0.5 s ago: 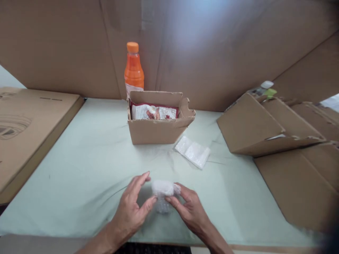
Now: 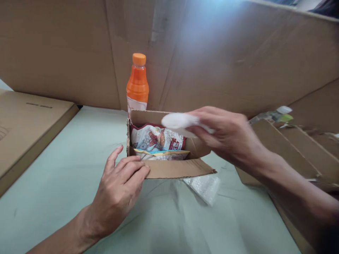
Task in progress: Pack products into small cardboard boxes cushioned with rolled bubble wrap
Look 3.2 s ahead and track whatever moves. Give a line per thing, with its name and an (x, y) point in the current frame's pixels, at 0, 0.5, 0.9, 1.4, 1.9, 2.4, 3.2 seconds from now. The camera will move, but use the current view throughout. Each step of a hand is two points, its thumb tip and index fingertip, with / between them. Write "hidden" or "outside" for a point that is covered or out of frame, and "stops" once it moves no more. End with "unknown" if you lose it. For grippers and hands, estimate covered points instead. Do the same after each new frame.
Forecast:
bubble wrap strip: (180, 123) (154, 145) (154, 144) (154, 144) (154, 144) hidden hidden
small cardboard box with snack packets: (164, 147) (161, 142) (160, 143) (142, 190) outside outside outside
folded bubble wrap piece: (204, 188) (204, 188) (204, 188) (204, 188) (204, 188) (204, 188) (197, 183)
left hand: (138, 173)/(151, 169) (133, 169)/(134, 150) (137, 163)/(129, 144) unknown
right hand: (187, 123)/(180, 121) (168, 138)/(161, 133) (191, 168)/(193, 150) (192, 220)/(197, 190) outside outside outside

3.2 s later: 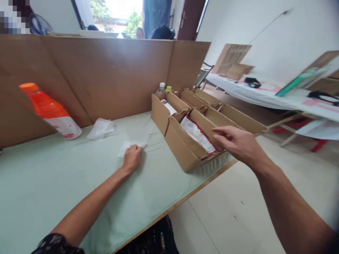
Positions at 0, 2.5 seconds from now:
folded bubble wrap piece: (130, 149) (175, 102)
left hand: (137, 152)/(142, 149) (177, 104)/(177, 85)
right hand: (213, 136)/(209, 133) (178, 91)/(175, 92)

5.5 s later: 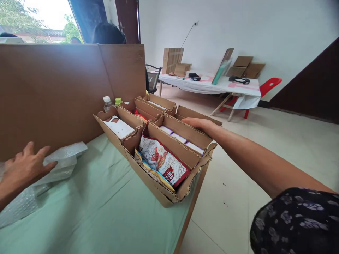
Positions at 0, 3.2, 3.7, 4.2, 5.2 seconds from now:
left hand: (62, 161)/(63, 145) outside outside outside outside

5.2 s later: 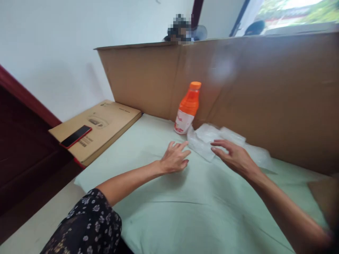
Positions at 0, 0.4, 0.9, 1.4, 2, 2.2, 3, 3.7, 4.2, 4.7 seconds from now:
smartphone in red case: (76, 136) (76, 133) (81, 136) (152, 205) (168, 218) (155, 208) (106, 184) (82, 152) hidden hidden
left hand: (182, 159)/(186, 153) (84, 140)/(74, 132) (87, 140)/(80, 134) (151, 190)/(150, 178) (155, 197)/(156, 193) (147, 192)/(148, 189) (110, 177)/(113, 177) (83, 148)/(82, 151) unknown

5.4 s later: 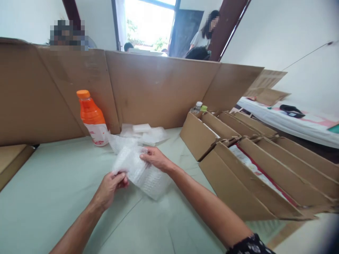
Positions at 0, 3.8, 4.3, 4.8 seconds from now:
bubble wrap strip: (146, 176) (148, 237) stops
bubble wrap strip: (126, 159) (115, 213) (115, 201) (117, 175)
left hand: (126, 174)/(124, 176) (106, 205)/(112, 203) (115, 192)/(123, 175) outside

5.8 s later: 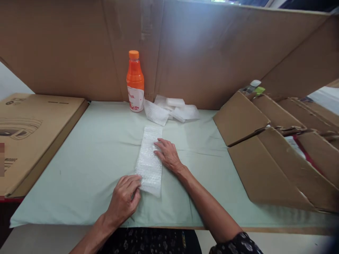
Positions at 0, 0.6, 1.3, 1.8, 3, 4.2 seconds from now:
bubble wrap strip: (150, 168) (149, 169) (147, 161) (150, 159) (149, 171) (160, 190)
bubble wrap strip: (153, 135) (153, 135) (151, 136) (151, 135) (148, 154) (163, 191)
left hand: (135, 186)/(142, 186) (136, 188)/(143, 188) (134, 176)/(137, 176) (138, 159)/(143, 149) (139, 186)/(147, 177) (169, 190)/(161, 174)
right hand: (156, 150)/(154, 143) (161, 167)/(152, 163) (161, 189)/(152, 169) (155, 173)/(154, 161) (155, 182)/(148, 177) (174, 184)/(175, 178)

